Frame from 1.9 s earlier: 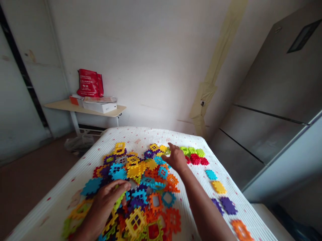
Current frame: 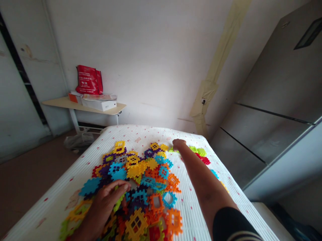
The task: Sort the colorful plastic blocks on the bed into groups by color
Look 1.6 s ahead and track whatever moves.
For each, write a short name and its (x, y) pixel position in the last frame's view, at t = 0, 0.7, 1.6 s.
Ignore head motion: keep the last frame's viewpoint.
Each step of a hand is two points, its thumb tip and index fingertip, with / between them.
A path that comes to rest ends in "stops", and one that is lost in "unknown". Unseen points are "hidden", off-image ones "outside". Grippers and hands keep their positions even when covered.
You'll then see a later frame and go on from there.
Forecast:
lime green plastic block: (119, 200) (119, 200) (127, 192)
left hand: (127, 182)/(129, 189) (127, 183)/(128, 188) (134, 191)/(136, 187)
right hand: (177, 152)/(173, 146) (175, 153)/(173, 146) (167, 147)/(166, 144)

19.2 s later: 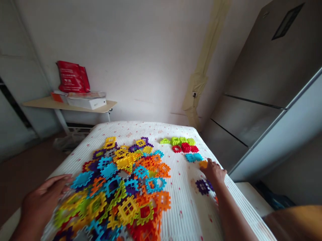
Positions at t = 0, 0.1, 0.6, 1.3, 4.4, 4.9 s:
right hand: (204, 166)/(207, 161) (204, 166)/(207, 161) (173, 166)/(169, 164) (154, 173)/(155, 165) (195, 141)/(197, 139) (191, 142)/(193, 140)

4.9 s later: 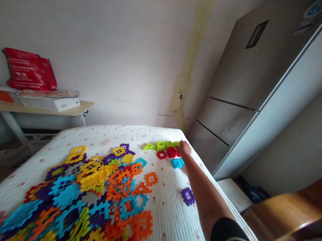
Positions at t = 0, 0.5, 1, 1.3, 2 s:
lime green solid square block: (115, 163) (115, 163) (115, 163) (116, 163) (125, 161)
right hand: (177, 146)/(179, 144) (174, 141)/(176, 137) (137, 176)/(134, 179) (140, 175)/(136, 176) (141, 169)/(140, 168)

